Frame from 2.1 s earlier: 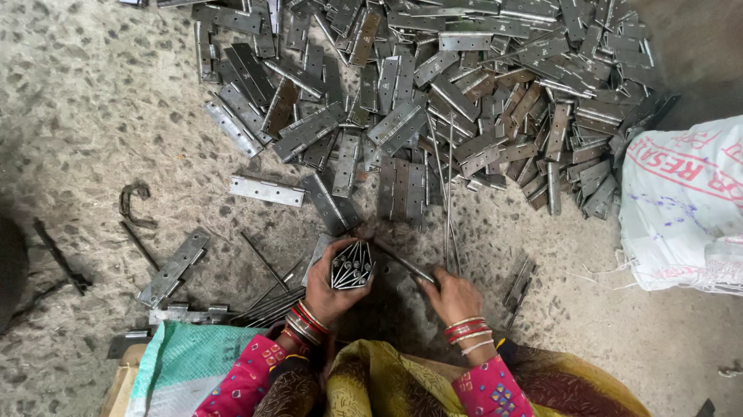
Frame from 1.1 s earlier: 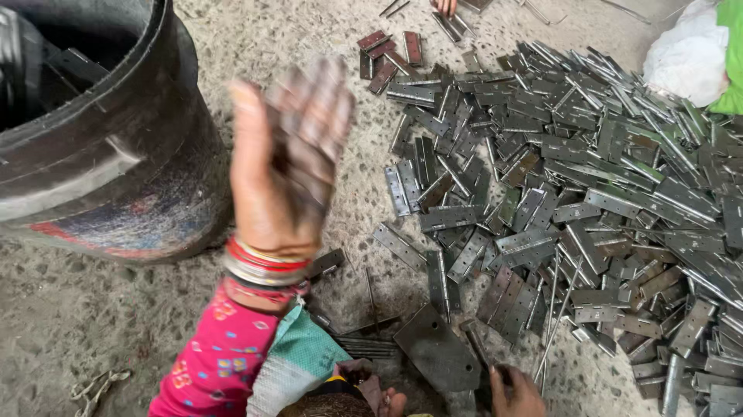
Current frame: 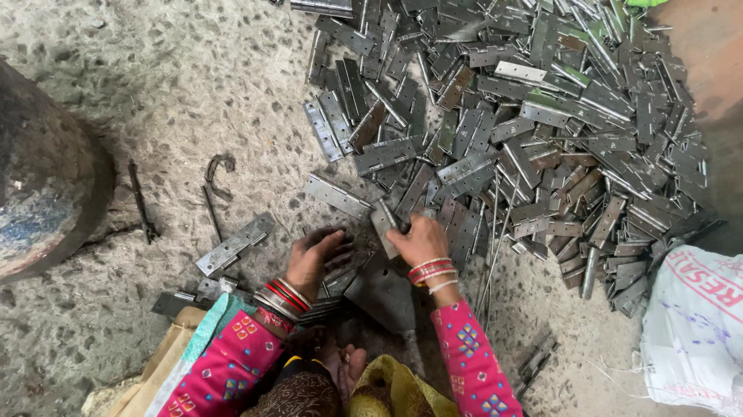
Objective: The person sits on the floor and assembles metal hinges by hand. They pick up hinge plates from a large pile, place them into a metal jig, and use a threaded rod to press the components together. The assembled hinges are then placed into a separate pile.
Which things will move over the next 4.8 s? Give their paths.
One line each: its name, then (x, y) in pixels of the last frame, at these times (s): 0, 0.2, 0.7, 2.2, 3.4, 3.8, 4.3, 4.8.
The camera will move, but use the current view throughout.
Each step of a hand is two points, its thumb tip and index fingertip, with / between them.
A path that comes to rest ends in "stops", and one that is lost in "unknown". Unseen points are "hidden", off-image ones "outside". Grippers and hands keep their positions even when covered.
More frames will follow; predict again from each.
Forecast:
bundle of steel hinges: hidden hidden hidden (226, 220) (295, 240) (304, 247) (306, 251) (311, 253)
dark steel hinge: (388, 228) (359, 258) (349, 271) hidden hidden hidden hidden hidden
shiny steel hinge: (338, 196) (338, 196) (338, 196) (304, 198) hidden hidden hidden hidden
dark steel hinge: hidden hidden hidden (391, 166) (406, 170) (411, 212) (372, 258) (340, 265)
left hand: (337, 234)/(343, 228) (348, 238)/(357, 234) (350, 250)/(359, 244) (212, 197)/(222, 191) (302, 223)/(304, 217) (310, 230)/(312, 224) (317, 229)/(318, 229) (328, 239)/(323, 227)
right hand: (389, 231)/(409, 229) (372, 258)/(387, 252) (377, 150)/(414, 148) (290, 226)/(317, 211) (393, 181)/(414, 180) (411, 241)/(411, 228) (381, 278)/(375, 265) (358, 288)/(362, 264)

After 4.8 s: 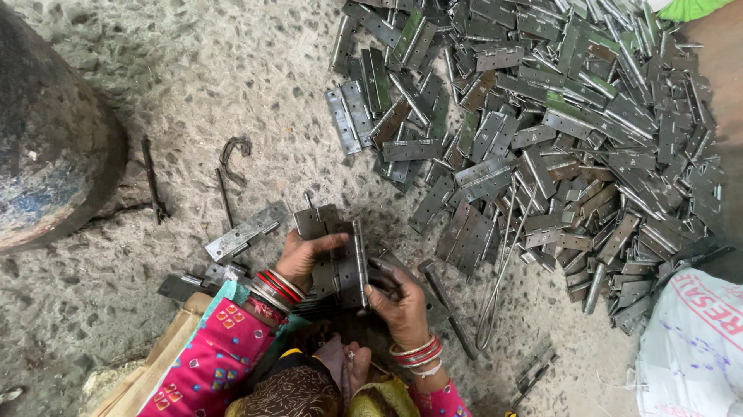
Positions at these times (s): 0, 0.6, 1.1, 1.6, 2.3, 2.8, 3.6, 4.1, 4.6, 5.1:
large threaded bolt: (449, 310) (449, 310) (449, 310) (449, 310) (449, 310) (449, 310) (449, 310) (454, 313) (467, 314) (658, 346)
bundle of steel hinges: (324, 249) (329, 252) (322, 248) (320, 250) (322, 251) (319, 243) (331, 251) (347, 264) (434, 309) (426, 306)
gray steel hinge: (432, 203) (432, 203) (434, 202) (427, 224) (368, 260) hidden hidden hidden hidden hidden
brownish steel hinge: (464, 237) (464, 237) (464, 237) (464, 237) (464, 237) (464, 237) (413, 224) hidden hidden hidden
left hand: (342, 236)/(337, 223) (342, 238)/(342, 226) (332, 236)/(335, 228) (336, 231)/(337, 231) (335, 228)/(326, 218) (322, 232)/(326, 222) (328, 229)/(337, 220) (364, 263)/(358, 243) (442, 325)/(447, 289) (436, 321)/(439, 285)
right hand: (369, 289)/(374, 264) (373, 252)/(379, 240) (421, 213)/(440, 209) (436, 230)/(432, 229) (392, 254)/(388, 251) (373, 250)/(381, 239) (413, 252)/(413, 237) (450, 336)/(461, 317) (454, 335)/(468, 320) (573, 381)/(565, 362)

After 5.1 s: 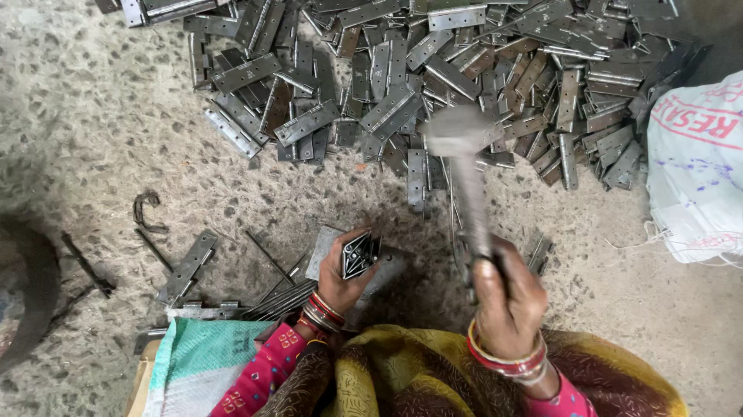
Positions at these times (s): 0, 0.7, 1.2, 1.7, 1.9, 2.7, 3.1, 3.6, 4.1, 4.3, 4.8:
large threaded bolt: (470, 197) (389, 268) (390, 248) (362, 267) (381, 238) (355, 253) (348, 262) (320, 248) stops
bundle of steel hinges: (359, 255) (357, 259) (351, 257) (357, 250) (354, 257) (269, 255) hidden hidden hidden hidden hidden
gray steel hinge: (418, 180) (418, 180) (418, 180) (418, 180) (418, 180) (418, 180) (418, 180) (428, 165) (382, 212) (336, 231) (291, 245)
left hand: (377, 264)/(362, 230) (375, 271)/(366, 253) (373, 265)/(358, 233) (374, 264)/(362, 238) (376, 265)/(359, 230) (270, 228)/(279, 220) unknown
right hand: (477, 268)/(471, 252) (396, 294)/(399, 277) (398, 285)/(408, 280) (382, 298)/(401, 295) (396, 275)/(410, 280) (419, 247)/(433, 237) (422, 234)/(436, 220) (414, 192)/(442, 179) (379, 231)/(397, 216) (341, 259)/(339, 260) (321, 251)/(329, 251)

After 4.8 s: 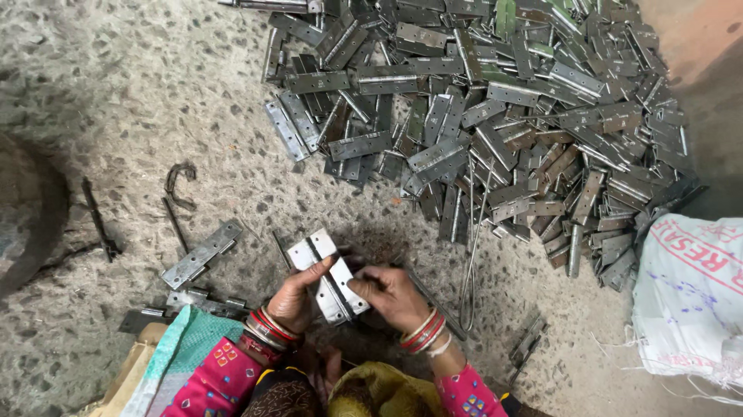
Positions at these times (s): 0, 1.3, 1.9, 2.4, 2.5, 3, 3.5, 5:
bundle of steel hinges: hidden (309, 276) (299, 263) (302, 263) (297, 263) (302, 267) (300, 268) (293, 261)
dark steel hinge: hidden (345, 155) (346, 149) (326, 208) hidden hidden hidden hidden
left hand: (325, 259)/(339, 255) (321, 258)/(328, 257) (306, 247)/(306, 240) (298, 239)/(311, 241) (303, 245)/(313, 244) (313, 256)/(311, 246) (312, 254)/(313, 248) (295, 247)/(293, 243)
right hand: (353, 288)/(355, 289) (368, 287)/(364, 283) (354, 163)/(367, 176) (335, 244)/(346, 239) (312, 294)/(329, 271) (342, 180)/(352, 163) (335, 171)/(356, 168) (328, 151)/(349, 151)

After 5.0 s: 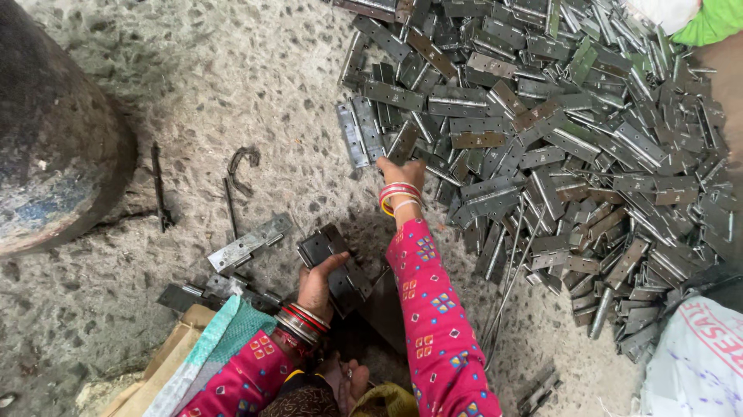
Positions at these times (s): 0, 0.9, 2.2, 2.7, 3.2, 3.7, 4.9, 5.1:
large threaded bolt: hidden (452, 321) (458, 354) (487, 322) (481, 328) (462, 321) stops
long bent wire hook: (507, 278) (507, 278) (507, 278) (507, 278) (507, 278) (507, 278) (354, 145) (404, 197)
bundle of steel hinges: (336, 269) (351, 280) (432, 326) (436, 329) (390, 301) hidden hidden hidden
brown and silver hinge: hidden hidden (304, 101) (304, 101) (304, 101) (304, 101) (304, 101) (336, 167)
left hand: (341, 256)/(337, 250) (361, 275)/(360, 265) (439, 344)/(445, 306) (445, 346)/(450, 312) (407, 290)/(397, 277) unknown
right hand: (382, 162)/(401, 166) (455, 341)/(469, 336) (458, 389)/(457, 393) (482, 355)/(480, 363) (475, 354)/(488, 347) (483, 322)/(510, 317) (390, 197)/(379, 173) (456, 262)/(447, 237)

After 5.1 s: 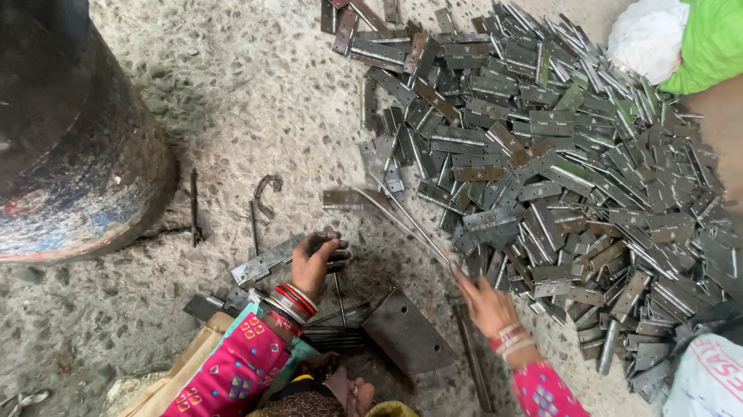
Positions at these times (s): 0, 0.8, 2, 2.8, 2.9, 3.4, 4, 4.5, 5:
long bent wire hook: (416, 229) (415, 74) (458, 158) (459, 232) (455, 277) (523, 175) (494, 286) (518, 221) (529, 312)
brown and silver hinge: (354, 199) (386, 254) stops
left hand: (333, 240)/(336, 235) (352, 257)/(354, 254) (351, 263)/(354, 258) (352, 261)/(355, 258) (356, 266)/(358, 261) stops
right hand: (465, 292)/(456, 268) (431, 132)/(434, 106) (470, 219)/(477, 192) (478, 310)/(483, 280) (474, 358)/(476, 329) (511, 236)/(526, 203) (477, 377)/(500, 340) (505, 290)/(524, 254) (508, 398)/(531, 359)

